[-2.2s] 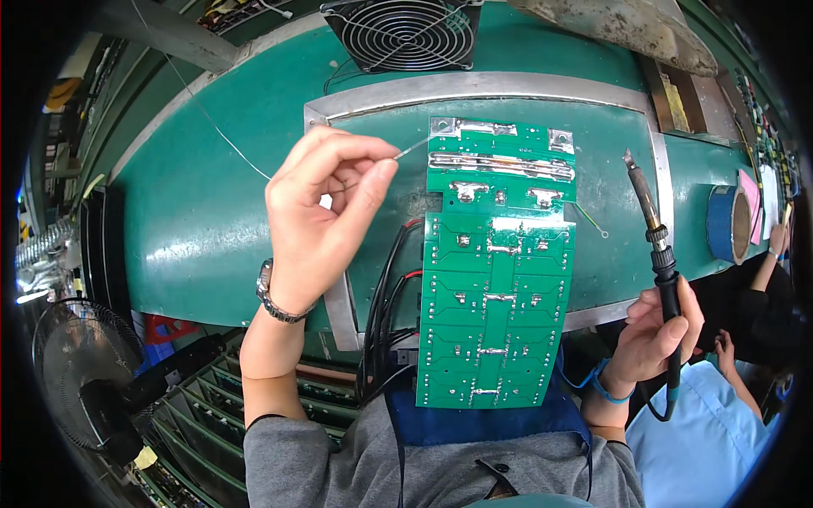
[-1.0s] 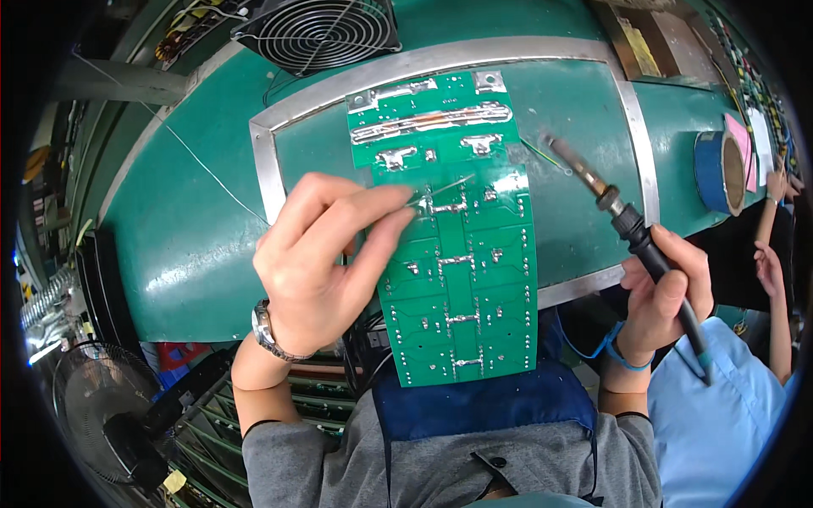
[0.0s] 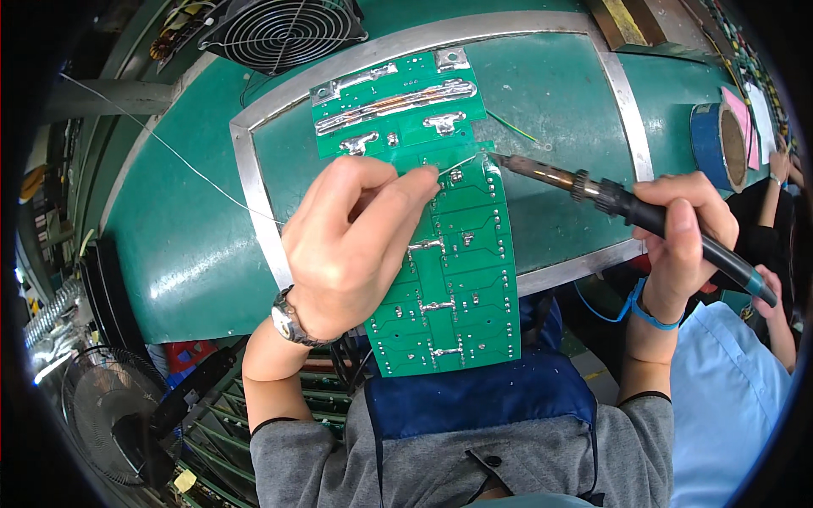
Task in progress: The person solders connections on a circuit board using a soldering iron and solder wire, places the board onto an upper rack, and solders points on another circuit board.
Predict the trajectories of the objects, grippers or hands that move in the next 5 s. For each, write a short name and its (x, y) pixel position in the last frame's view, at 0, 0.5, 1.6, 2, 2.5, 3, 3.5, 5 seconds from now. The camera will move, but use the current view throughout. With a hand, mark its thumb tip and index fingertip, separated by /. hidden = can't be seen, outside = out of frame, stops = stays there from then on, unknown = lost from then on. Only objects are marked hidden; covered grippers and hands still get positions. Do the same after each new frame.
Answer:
soldering iron with black handle: (619, 202) (611, 228) (605, 287) (616, 306) (614, 324) (602, 341) (600, 358) (649, 252)
silver solder wire: (445, 171) (459, 191) (478, 249) (479, 279) (479, 292) (489, 299) (497, 321) (325, 242)
left hand: (414, 202)/(424, 177) (422, 221)/(441, 196) (427, 281)/(459, 249) (433, 300)/(460, 280) (440, 315)/(468, 293) (443, 328)/(472, 305) (464, 339)/(489, 325) (463, 268)/(487, 247)
right hand: (675, 201)/(643, 189) (666, 238)/(635, 219) (647, 304)/(631, 277) (661, 319)/(643, 290) (652, 334)/(639, 309) (644, 355)/(629, 330) (638, 377)/(623, 349) (676, 301)/(676, 244)

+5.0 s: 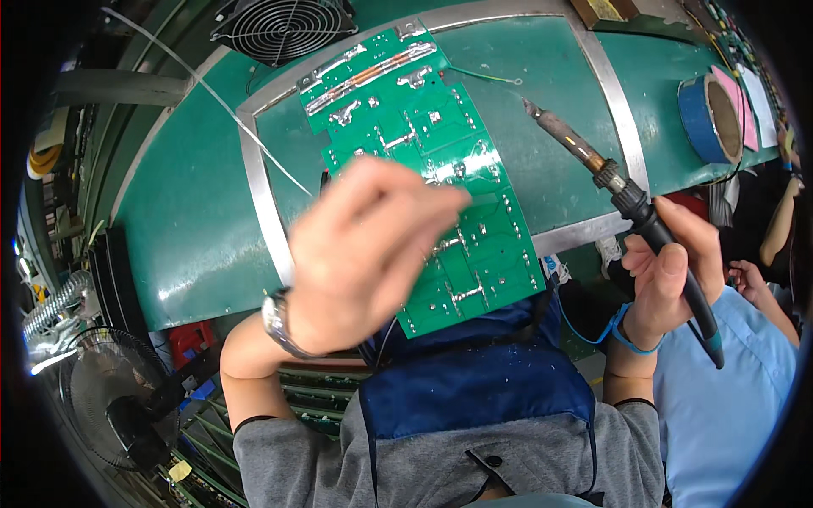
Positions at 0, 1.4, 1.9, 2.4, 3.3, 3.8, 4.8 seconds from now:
soldering iron with black handle: (633, 203) (586, 184) (604, 217) (609, 232) (604, 280) (617, 296) (613, 327)
silver solder wire: (305, 190) (309, 135) (318, 141) (323, 148) (363, 166) (407, 235) (423, 269)
left hand: (437, 221)/(456, 195) (431, 152)/(440, 132) (437, 180)/(448, 157) (435, 189)/(457, 165) (453, 236)/(484, 210) (466, 301)/(486, 285) (475, 281)/(500, 268)
right hand: (667, 250)/(663, 197) (627, 192)/(614, 173) (647, 227)/(632, 204) (648, 250)/(633, 223) (637, 307)/(628, 276) (649, 327)/(640, 292) (646, 356)/(635, 324)

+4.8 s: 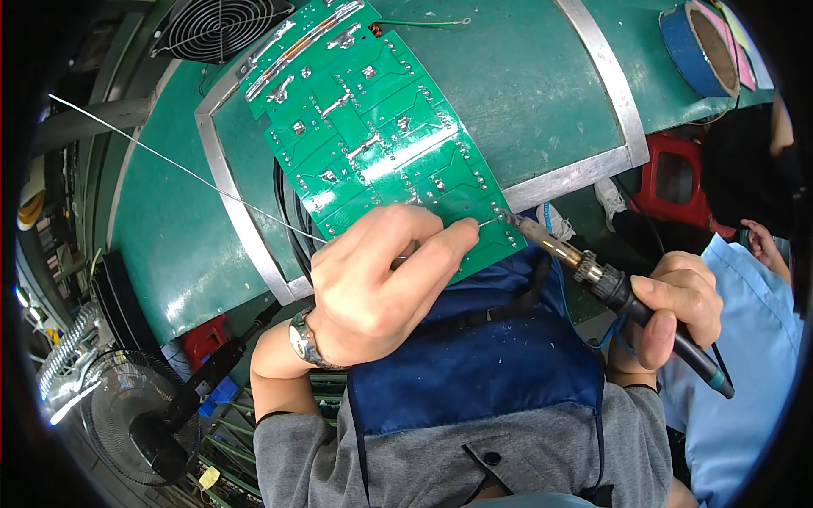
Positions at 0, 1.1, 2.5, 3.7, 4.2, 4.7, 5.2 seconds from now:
soldering iron with black handle: (614, 287) (605, 312) (728, 171) (657, 99) (658, 91) (668, 80) (676, 70)
silver solder wire: (318, 239) (375, 251) hidden hidden hidden hidden hidden
left hand: (446, 246)/(469, 227) (469, 259)/(494, 241) (437, 234)/(456, 191) unknown
right hand: (655, 323)/(641, 282) (635, 354)/(630, 314) (726, 142)/(734, 125) (659, 73)/(651, 55) (663, 73)/(649, 55) (653, 73)/(638, 59) (694, 83)/(682, 59)

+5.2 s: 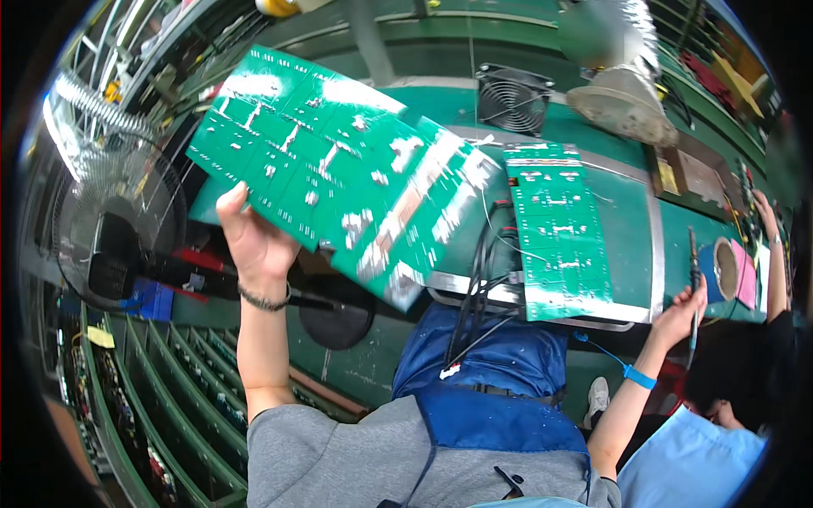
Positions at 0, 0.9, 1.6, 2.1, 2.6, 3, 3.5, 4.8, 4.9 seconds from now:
soldering iron with black handle: (695, 282) (710, 297) (700, 272) (581, 221) (549, 213) (556, 229) (559, 248) (560, 272) (559, 272)
silver solder wire: (476, 127) (476, 127) (437, 139) (445, 146) (451, 155) (452, 163) (456, 172) (463, 189) (465, 193)
green circuit board with white and yellow leads: (337, 165) (315, 168) stops
left hand: (234, 184)/(271, 152) (268, 210)/(264, 201) (460, 204)/(461, 199) (488, 209)/(495, 196) (489, 213)/(500, 198) (488, 226)/(503, 211) (488, 239)/(506, 224) (501, 257)/(513, 241) (498, 260)/(512, 242)
right hand: (703, 290)/(702, 276) (716, 302)/(715, 288) (717, 292)/(710, 270) (605, 218)/(604, 219) (562, 216)/(571, 215) (567, 233)/(577, 233) (569, 257)/(580, 246) (573, 282)/(581, 271) (571, 285)/(579, 275)

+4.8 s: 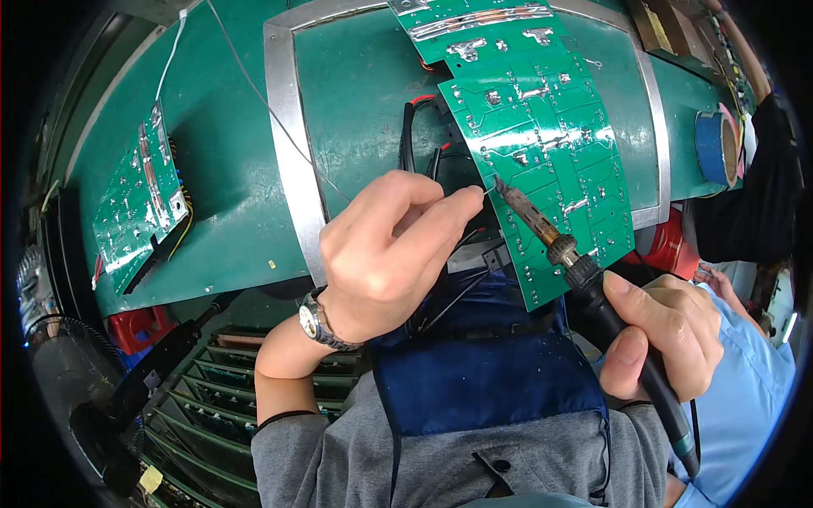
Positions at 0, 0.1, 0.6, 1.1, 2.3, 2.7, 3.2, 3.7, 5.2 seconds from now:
soldering iron with black handle: (586, 279) (583, 280) (586, 309) (603, 337) (602, 364) (601, 352) (600, 373) (627, 368) (575, 217)
silver solder wire: (328, 182) (335, 192) (360, 209) (373, 252) (392, 268) (376, 231) (415, 269) (386, 232) (329, 131)
left hand: (451, 212)/(468, 192) (448, 218)/(467, 195) (461, 238)/(487, 220) (471, 284)/(492, 269) (479, 286)/(503, 274) (468, 286)/(496, 269) (479, 308)/(508, 296) (461, 285)/(481, 270) (432, 163)/(442, 139)
right hand: (616, 319)/(621, 274) (613, 325)/(618, 282) (607, 362)/(617, 316) (628, 384)/(632, 340) (616, 403)/(622, 368) (626, 389)/(628, 355) (621, 408)/(622, 376) (650, 425)/(655, 369) (618, 263)/(612, 215)

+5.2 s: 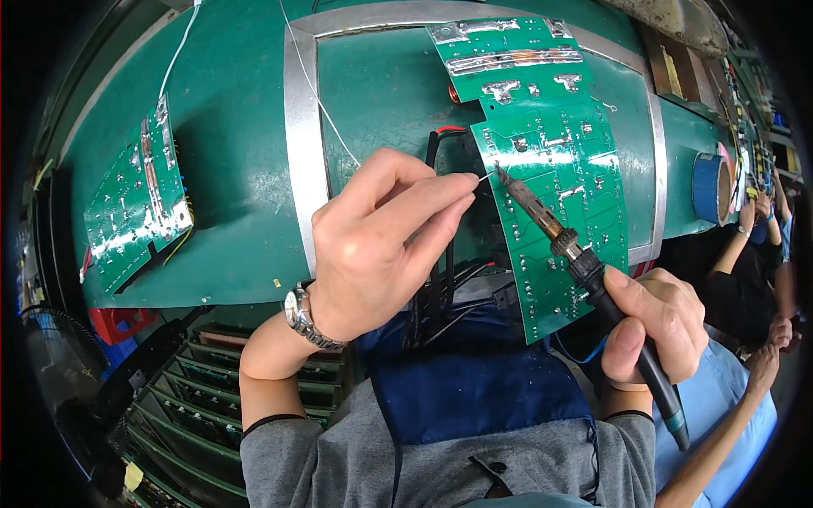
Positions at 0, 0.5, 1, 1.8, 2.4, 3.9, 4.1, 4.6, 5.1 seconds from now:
soldering iron with black handle: (586, 269) (602, 306) (591, 300) (594, 329) (598, 329) (583, 373) (581, 374) (580, 391) (581, 385)
silver solder wire: (353, 157) (367, 182) (377, 184) (391, 211) (395, 226) (412, 266) (412, 273) (422, 286) (426, 286)
left hand: (452, 200)/(467, 179) (462, 231)/(474, 210) (468, 230)/(482, 210) (471, 257)/(488, 241) (467, 278)/(487, 264) (488, 300)/(499, 291) (483, 306)/(499, 296) (479, 321)/(503, 313) (481, 320)/(506, 312)
right hand: (619, 314)/(618, 270) (633, 352)/(632, 300) (618, 342)/(618, 299) (620, 368)/(620, 328) (620, 374)/(625, 329) (596, 412)/(599, 376) (595, 419)/(601, 381) (596, 431)/(599, 394) (597, 423)/(600, 390)

